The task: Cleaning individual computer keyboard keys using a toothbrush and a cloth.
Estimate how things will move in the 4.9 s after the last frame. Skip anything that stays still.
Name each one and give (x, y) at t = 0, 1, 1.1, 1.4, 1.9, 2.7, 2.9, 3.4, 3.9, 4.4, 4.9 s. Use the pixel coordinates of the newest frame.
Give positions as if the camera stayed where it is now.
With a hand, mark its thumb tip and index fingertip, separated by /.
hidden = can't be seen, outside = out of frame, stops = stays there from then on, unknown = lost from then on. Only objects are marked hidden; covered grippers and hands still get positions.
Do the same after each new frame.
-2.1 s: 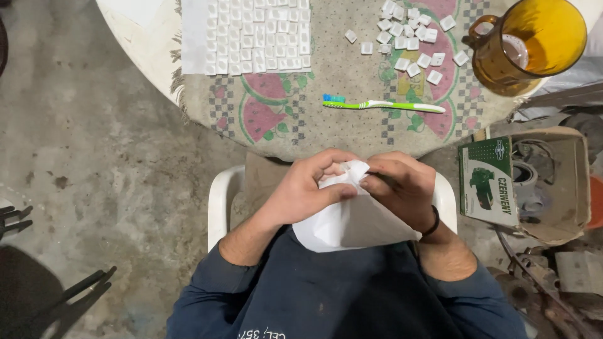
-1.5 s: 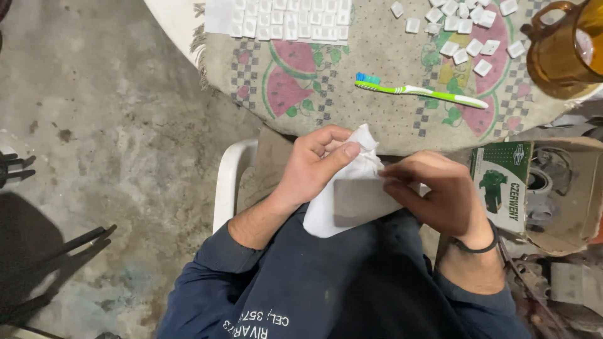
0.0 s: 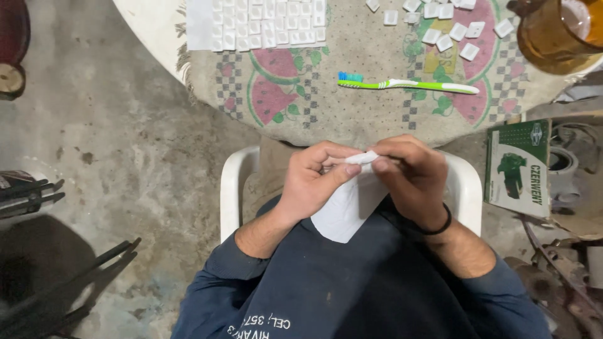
white paper towel: (349, 202) (354, 207) (355, 208) (356, 209) (355, 211) (355, 210) (355, 211) (351, 209) (353, 218) (371, 169) (369, 166)
white keycap: hidden hidden hidden hidden hidden hidden hidden hidden hidden (228, 47) outside
left hand: (351, 169)/(355, 156) (360, 168)/(357, 143) (359, 169)/(359, 148) (359, 168)/(363, 150) (358, 171)/(360, 151) (357, 160)/(353, 146) (360, 163)/(355, 148) (356, 166)/(353, 153) (354, 183)/(360, 164) (234, 62)/(231, 35) outside
right hand: (372, 163)/(374, 150) (370, 168)/(368, 157) (368, 172)/(367, 160) (367, 167)/(366, 157) (368, 170)/(367, 161) (366, 169)/(364, 157) (368, 166)/(364, 158) (359, 170)/(361, 162) (362, 184)/(358, 180) (397, 120)/(402, 107) (400, 114)/(403, 99)

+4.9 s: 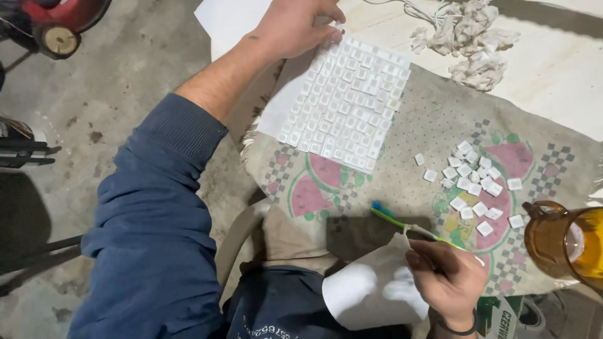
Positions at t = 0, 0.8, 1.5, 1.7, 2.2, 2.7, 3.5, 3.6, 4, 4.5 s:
white paper towel: (375, 287) (373, 287) (369, 290) (369, 290) (367, 293) (369, 282) (320, 178) (316, 177) (308, 171) (300, 150)
white keycap: (431, 175) (431, 175) (431, 175) (431, 175) (431, 175) (431, 175) (454, 172) (452, 170) (455, 206) (425, 279)
left hand: (336, 36)/(338, 19) (331, 31)/(323, 26) (330, 40)/(327, 34) (331, 39)/(330, 34) (343, 40)/(338, 33) (379, 253)/(413, 214) (312, 137)/(301, 123) (310, 137)/(291, 128) (301, 144)/(298, 115) (374, 275)/(392, 233)
right hand: (414, 252)/(420, 242) (408, 254)/(412, 243) (407, 258)/(408, 246) (407, 258)/(408, 246) (406, 260)/(408, 249) (394, 259)/(404, 246) (452, 185)/(464, 171) (447, 181)/(460, 171) (453, 215)/(467, 203) (424, 280)/(445, 285)

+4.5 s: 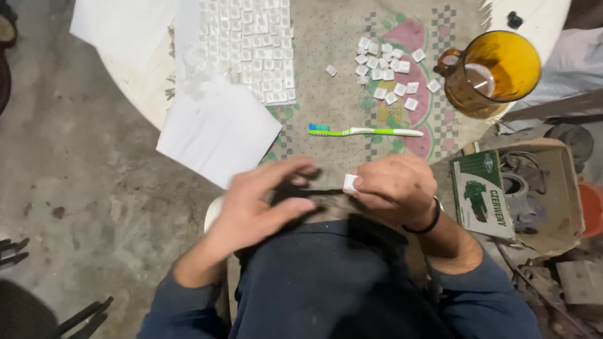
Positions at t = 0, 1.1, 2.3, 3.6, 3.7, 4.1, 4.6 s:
green and white toothbrush: (366, 131) (381, 125) (490, 62) (349, 181) (355, 176) (342, 178) (349, 175)
white keycap: (351, 184) (308, 183) (349, 199) (310, 168) (310, 161) (319, 160) (314, 165)
left hand: (303, 200)/(301, 157) (306, 190)/(311, 177) (339, 202)/(344, 190) (308, 173)/(309, 150) (304, 169)/(304, 146) (309, 170)/(310, 146) (311, 171)/(311, 147)
right hand: (348, 184)/(358, 177) (388, 131)/(397, 118) (520, 72)/(506, 60) (362, 192)/(356, 179) (364, 192)/(358, 177) (358, 190)/(351, 176) (365, 187)/(357, 175)

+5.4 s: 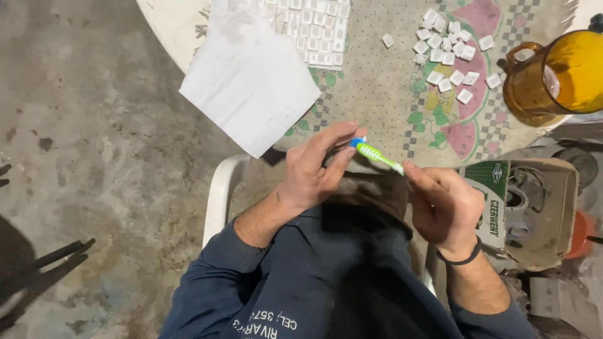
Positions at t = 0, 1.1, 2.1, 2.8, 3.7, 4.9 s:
green and white toothbrush: (396, 167) (385, 167) (387, 165) (390, 165) (408, 163) (429, 175)
left hand: (351, 147)/(351, 121) (356, 153)/(362, 132) (357, 149)/(361, 144) (351, 143)/(353, 139) (355, 147)/(359, 133) (360, 153)/(367, 144)
right hand: (413, 177)/(409, 165) (393, 181)/(394, 164) (394, 178)/(397, 161) (397, 173)/(401, 160) (423, 177)/(421, 162) (435, 185)/(439, 173)

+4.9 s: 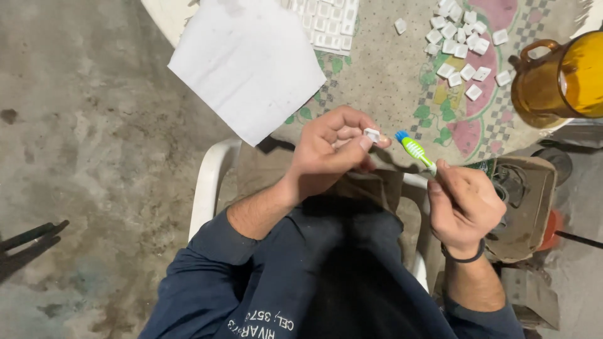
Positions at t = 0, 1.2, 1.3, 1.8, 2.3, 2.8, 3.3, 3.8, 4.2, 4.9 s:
green and white toothbrush: (430, 166) (408, 162) (415, 156) (433, 155) (438, 165) (439, 162) (460, 156) (436, 154) (438, 162) (442, 114)
white keycap: (371, 135) (377, 130) (384, 134) (386, 131) (390, 145) (390, 148) (375, 137) (371, 147) (374, 140) (246, 112)
left hand: (366, 139)/(373, 130) (372, 139)/(380, 131) (376, 140)/(383, 133) (376, 143)/(386, 129) (381, 155)/(391, 144) (384, 160)/(391, 147) (369, 145)/(375, 135) (371, 157)/(376, 146) (366, 147)/(372, 136) (244, 121)/(247, 111)
right hand: (435, 176)/(441, 163) (416, 173)/(420, 160) (421, 169)/(427, 159) (449, 168)/(446, 155) (455, 171)/(453, 158) (460, 169)/(455, 157) (469, 167)/(473, 147) (462, 168)/(448, 146) (474, 171)/(465, 154) (459, 130)/(454, 108)

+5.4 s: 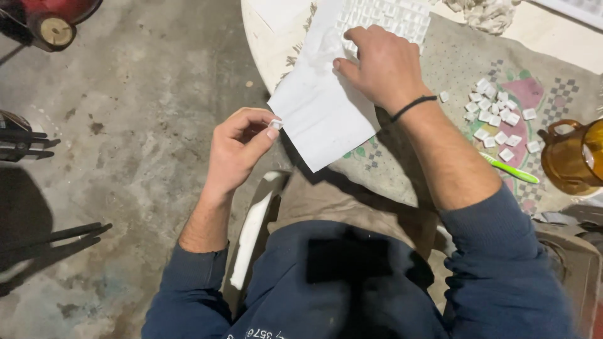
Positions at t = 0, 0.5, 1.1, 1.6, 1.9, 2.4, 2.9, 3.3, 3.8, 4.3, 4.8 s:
white paper towel: (322, 105) (343, 139) (382, 199) (390, 206) (394, 218) (434, 221) (414, 227) (418, 233) (403, 232) (402, 226) (394, 226)
white keycap: (276, 123) (328, 123) hidden hidden hidden hidden hidden hidden hidden hidden hidden
left hand: (274, 132)/(274, 122) (322, 127)/(325, 112) (406, 177)/(414, 163) (408, 173)/(420, 162) (413, 173)/(431, 161) (445, 202)/(478, 159) (436, 206)/(448, 187) (431, 198)/(440, 186) (418, 195)/(427, 184) (414, 197)/(431, 190) (410, 201)/(421, 195)
right hand: (340, 62)/(351, 43) (365, 105)/(366, 96) (426, 191)/(432, 179) (422, 196)/(432, 180) (431, 183)/(422, 162) (452, 177)/(462, 160) (435, 195)/(439, 182) (443, 194)/(448, 186) (426, 199)/(440, 189) (432, 195)/(440, 186) (421, 203)/(435, 190)

